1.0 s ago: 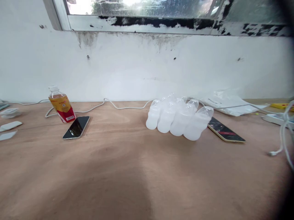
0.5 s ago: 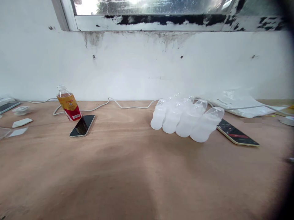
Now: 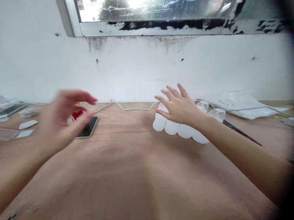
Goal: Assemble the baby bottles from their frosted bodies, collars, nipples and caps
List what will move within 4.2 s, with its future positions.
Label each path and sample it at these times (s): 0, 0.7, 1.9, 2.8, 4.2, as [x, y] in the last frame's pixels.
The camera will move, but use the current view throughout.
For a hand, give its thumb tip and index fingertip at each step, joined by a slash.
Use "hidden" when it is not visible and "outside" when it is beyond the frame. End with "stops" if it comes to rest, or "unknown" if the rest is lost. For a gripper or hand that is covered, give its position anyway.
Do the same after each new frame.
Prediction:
frosted bottle body: [159, 122] [127, 140] [112, 140] [130, 140] [103, 108]
clear dome cap: [157, 113] [142, 128] [151, 114] stops
translucent collar ring: [152, 119] [136, 134] [131, 144] [140, 139] [134, 135]
clear silicone nipple: hidden [138, 118] [138, 120] [137, 128] [134, 129]
right hand: [159, 109]/[157, 99] [128, 126]/[133, 120] [133, 125]/[131, 120] [136, 133]/[132, 131] [138, 125]/[139, 127]

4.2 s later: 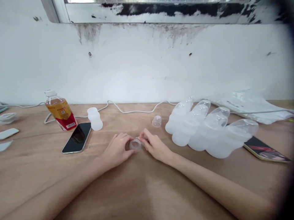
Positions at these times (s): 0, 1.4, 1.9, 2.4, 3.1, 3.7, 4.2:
translucent collar ring: [135, 145] [125, 125] [125, 125] [125, 125] [125, 125] hidden hidden
clear silicone nipple: [136, 144] [133, 125] stops
frosted bottle with collar and nipple: [187, 128] [187, 128] [187, 128] [151, 136] [123, 140] [120, 138] [120, 138]
clear dome cap: [202, 109] [202, 109] [202, 109] [175, 123] [161, 100] [162, 113] [163, 122]

